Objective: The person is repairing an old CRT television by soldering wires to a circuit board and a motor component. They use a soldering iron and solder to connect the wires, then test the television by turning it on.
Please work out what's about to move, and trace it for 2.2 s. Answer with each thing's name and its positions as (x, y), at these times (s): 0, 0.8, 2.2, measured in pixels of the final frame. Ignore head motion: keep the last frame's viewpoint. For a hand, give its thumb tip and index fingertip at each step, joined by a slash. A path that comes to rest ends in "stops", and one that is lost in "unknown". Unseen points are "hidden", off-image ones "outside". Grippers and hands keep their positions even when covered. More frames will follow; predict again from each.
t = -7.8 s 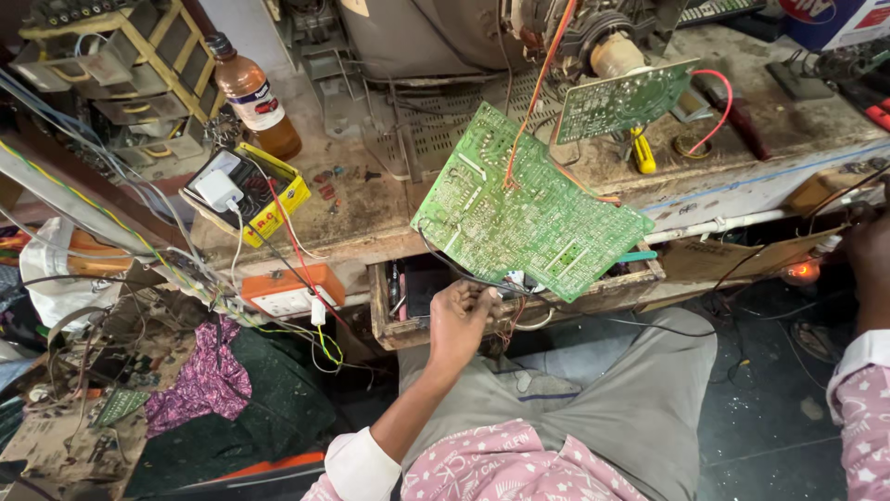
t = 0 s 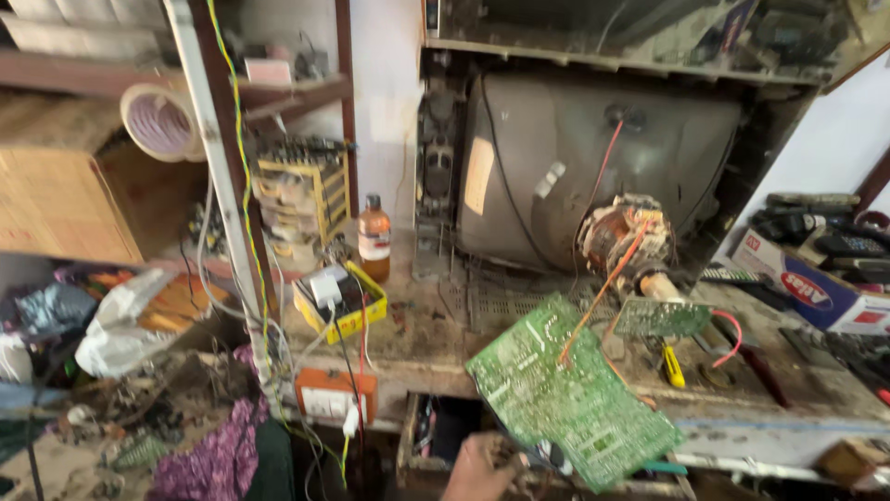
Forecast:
left hand: (525, 460)/(520, 453) (515, 471)/(516, 462) (358, 421)/(264, 364)
right hand: (847, 461)/(856, 459) outside outside

